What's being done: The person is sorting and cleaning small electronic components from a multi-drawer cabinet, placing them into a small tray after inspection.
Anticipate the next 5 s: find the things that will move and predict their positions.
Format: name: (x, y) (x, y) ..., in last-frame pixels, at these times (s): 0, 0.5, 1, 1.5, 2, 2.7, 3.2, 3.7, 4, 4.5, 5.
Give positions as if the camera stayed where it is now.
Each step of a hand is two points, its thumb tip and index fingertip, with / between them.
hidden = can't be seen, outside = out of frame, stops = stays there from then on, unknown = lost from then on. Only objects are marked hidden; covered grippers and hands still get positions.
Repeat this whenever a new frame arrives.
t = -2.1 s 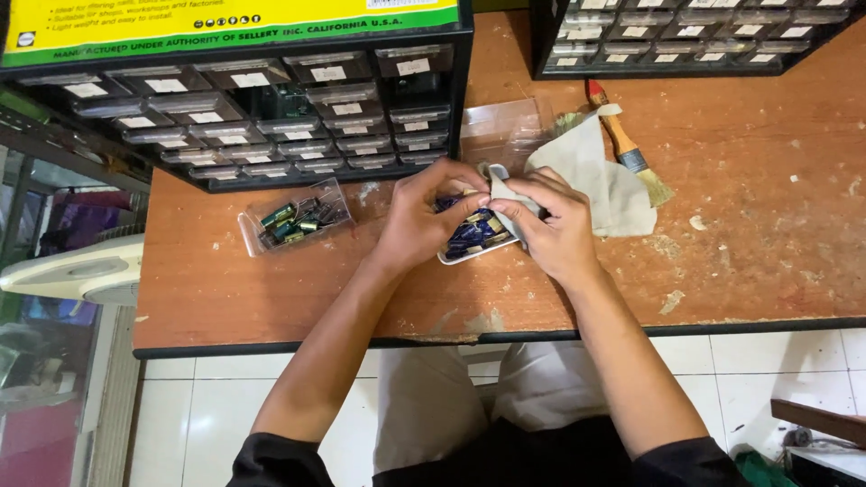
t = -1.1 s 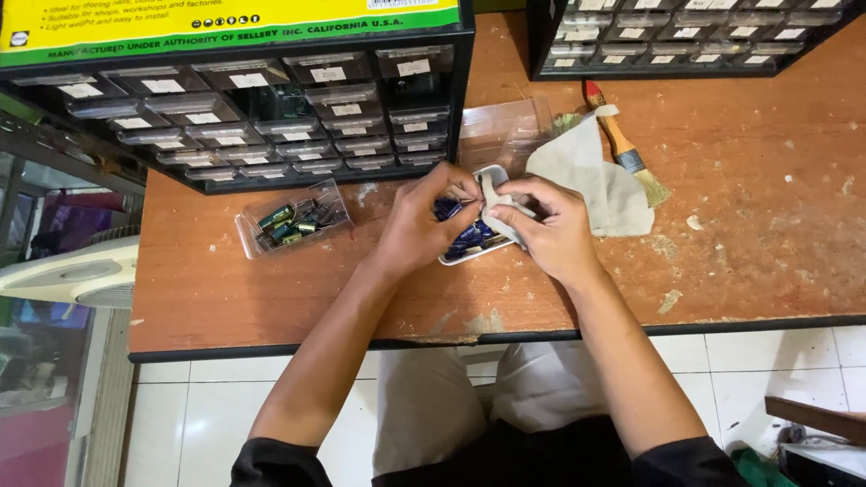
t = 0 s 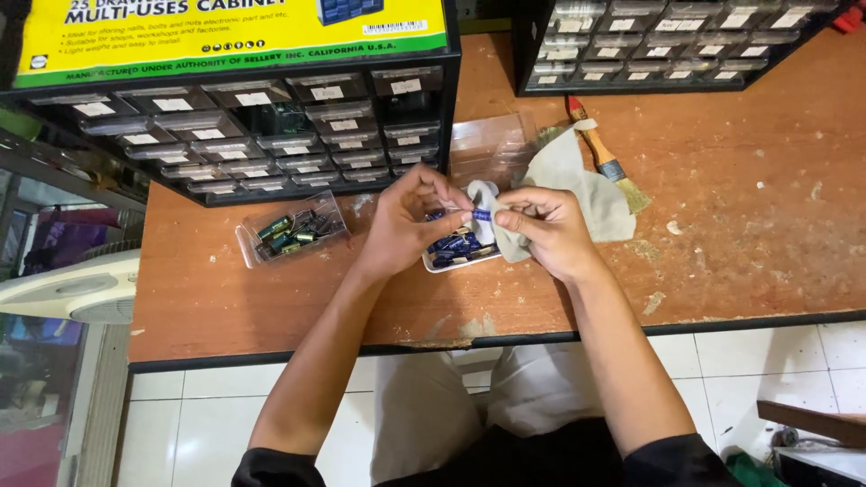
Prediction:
light grey cleaning cloth: (555, 183) (556, 182) (556, 163) (550, 101) (545, 81) (560, 92) (549, 106) (552, 106) (554, 102) (549, 96) (546, 98)
small blue capacitor with taped leads: (480, 215) (472, 199) (551, 69) (537, 1) outside outside outside outside outside outside outside
left hand: (471, 217)/(448, 196) (468, 203)/(452, 187) (535, 85)/(511, 67) (529, 11)/outside outside outside outside outside outside outside outside
right hand: (490, 214)/(489, 202) (482, 211)/(485, 195) (539, 104)/(558, 66) (536, 32)/(548, 7) (535, 14)/outside (551, 26)/outside (531, 44)/(537, 30) (554, 26)/(548, 16) (536, 30)/(551, 12) (548, 19)/outside (556, 11)/outside

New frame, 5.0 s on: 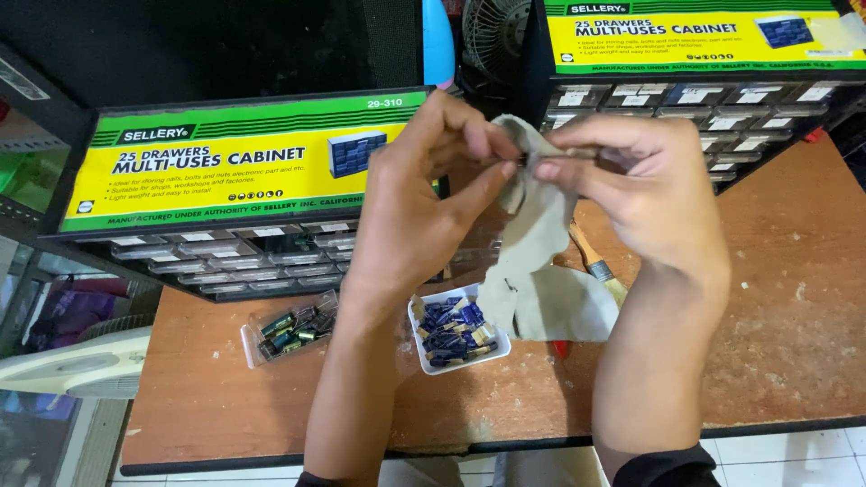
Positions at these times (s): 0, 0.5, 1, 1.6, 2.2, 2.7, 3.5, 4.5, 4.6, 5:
light grey cleaning cloth: (530, 241) (528, 237) (522, 233) (517, 235) (522, 242) (515, 242) (511, 242) stops
small blue capacitor with taped leads: (522, 161) (517, 154) (512, 150) (495, 149) (507, 180) (500, 167) (495, 169) (499, 159) (499, 157) (493, 153)
left hand: (514, 171)/(484, 157) (506, 162)/(466, 153) (495, 152)/(446, 145) (478, 155)/(424, 153) (489, 175)/(432, 167) (494, 169)/(466, 169) (493, 175)/(458, 166) (489, 165)/(444, 164) (489, 160)/(436, 156) (480, 160)/(423, 150)
right hand: (535, 173)/(536, 151) (526, 172)/(531, 132) (527, 163)/(526, 130) (529, 157)/(515, 132) (530, 186)/(524, 158) (512, 169)/(510, 150) (501, 185)/(507, 155) (510, 180)/(522, 143) (513, 164)/(522, 140) (509, 170)/(518, 137)

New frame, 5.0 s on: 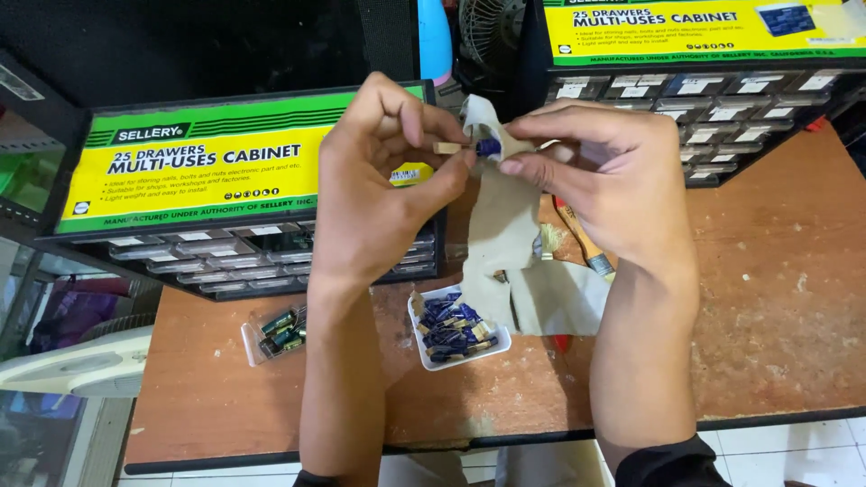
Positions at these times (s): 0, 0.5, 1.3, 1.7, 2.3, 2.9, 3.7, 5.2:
light grey cleaning cloth: (502, 235) (500, 233) (502, 235) (505, 234) (505, 235) (503, 235) (508, 224) (519, 216)
small blue capacitor with taped leads: (487, 147) (493, 151) (484, 154) (482, 158) (482, 160) (484, 160) (506, 129) (496, 131)
left hand: (474, 155)/(415, 146) (489, 155)/(437, 148) (467, 154)/(409, 148) (467, 157)/(414, 154) (466, 159)/(412, 154) (480, 161)/(431, 155) (497, 146)/(503, 106) (491, 137)/(488, 114)
right hand: (504, 165)/(513, 131) (500, 173)/(514, 129) (506, 170)/(513, 138) (505, 172)/(514, 142) (505, 180)/(510, 148) (494, 183)/(493, 157) (519, 133)/(516, 121) (500, 152)/(509, 119)

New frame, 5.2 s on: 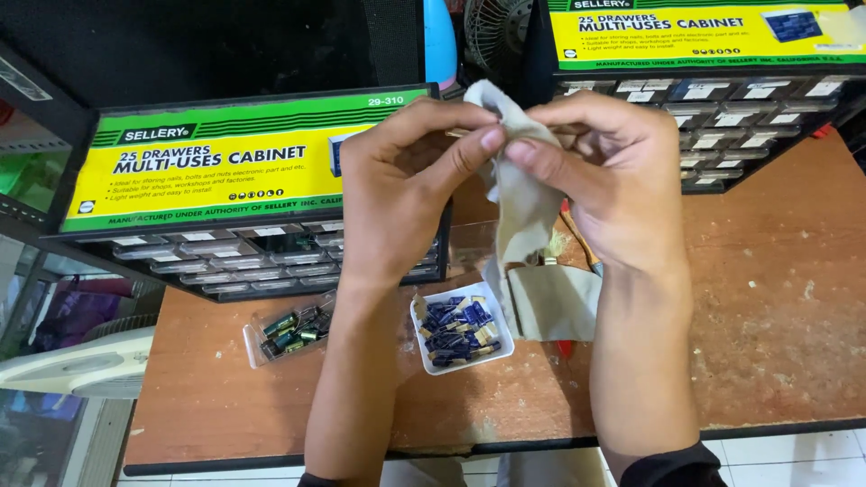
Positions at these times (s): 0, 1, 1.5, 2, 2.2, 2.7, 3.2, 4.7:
small blue capacitor with taped leads: (502, 133) (508, 144) (494, 137) (487, 141) (503, 142) (495, 135) (507, 146) (525, 144)
left hand: (498, 139)/(495, 116) (499, 151)/(493, 123) (493, 151)/(487, 118) (474, 151)/(481, 128) (495, 153)/(501, 136) (485, 149)/(491, 123) (487, 130)/(481, 106) (529, 167)/(515, 133)
right hand: (506, 154)/(515, 121) (534, 156)/(543, 118) (510, 165)/(521, 120) (510, 157)/(517, 133) (501, 162)/(523, 131) (495, 163)/(510, 132) (525, 162)/(534, 131) (527, 139)/(534, 120)

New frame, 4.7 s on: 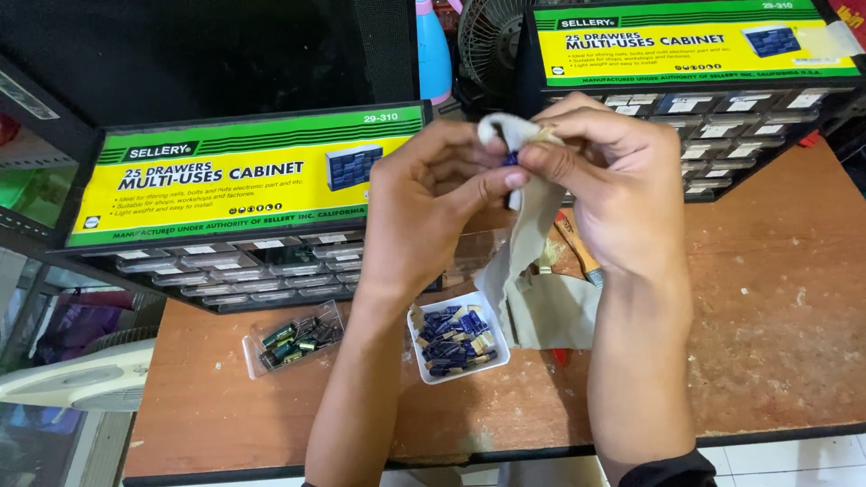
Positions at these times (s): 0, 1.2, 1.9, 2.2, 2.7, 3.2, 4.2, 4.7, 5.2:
light grey cleaning cloth: (529, 227) (667, 214) (645, 225) (636, 226) (613, 213) (579, 201) (514, 212) (521, 230) (518, 228)
small blue capacitor with taped leads: (513, 158) (535, 196) (503, 239) (492, 253) (492, 253) hidden hidden hidden hidden
small blue capacitor with taped leads: hidden hidden hidden hidden (500, 299) (561, 134) (506, 133) (506, 144) (509, 130)
left hand: (517, 181)/(503, 148) (530, 204)/(532, 196) (500, 264)/(503, 240) (441, 340)/(468, 321) (505, 310)/(506, 287) (565, 156)/(572, 130) (522, 157)/(511, 124) (517, 161)/(510, 126) (507, 141)/(515, 119)
right hand: (515, 153)/(522, 136) (825, 118)/(831, 92) (759, 96)/(770, 69) (684, 121)/(696, 88) (645, 111)/(664, 88) (640, 104)/(627, 93) (579, 124)/(548, 97) (531, 149)/(541, 110) (527, 136)/(543, 98)

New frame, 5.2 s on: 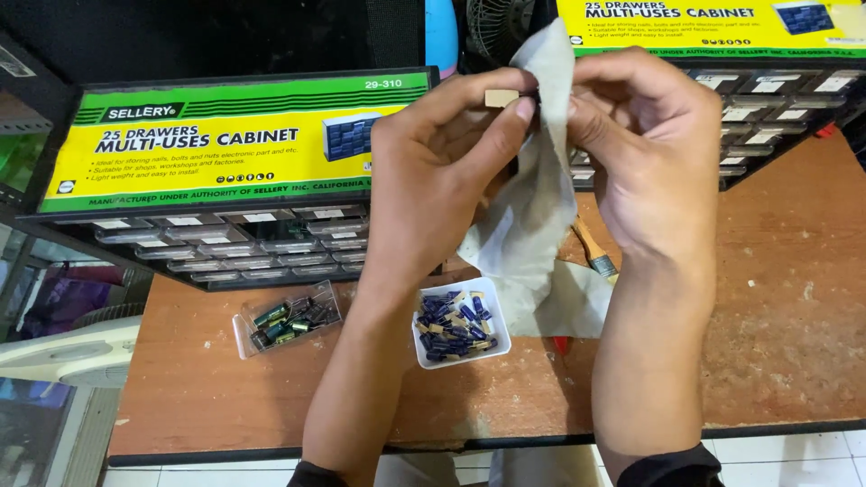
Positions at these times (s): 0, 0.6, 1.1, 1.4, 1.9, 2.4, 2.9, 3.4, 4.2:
light grey cleaning cloth: (530, 210) (551, 205) (554, 211) (562, 216) (557, 216) (531, 209) (524, 209) (521, 208) (529, 209)
small blue capacitor with taped leads: (529, 99) (544, 113) (536, 121) (548, 136) (542, 127) (517, 102) (510, 110) (499, 112) (515, 105)
left hand: (526, 111)/(535, 87) (517, 122)/(527, 90) (515, 129)/(525, 96) (533, 150)/(541, 120) (525, 135)/(532, 107) (515, 114)/(517, 86) (500, 112)/(500, 91) (506, 119)/(499, 89) (503, 117)/(481, 93)
right hand: (545, 109)/(565, 66) (590, 110)/(572, 88) (597, 125)/(572, 91) (590, 135)/(581, 109) (582, 128)/(579, 95) (536, 112)/(552, 75) (527, 118)/(537, 78) (515, 121)/(530, 81) (528, 111)/(546, 69)

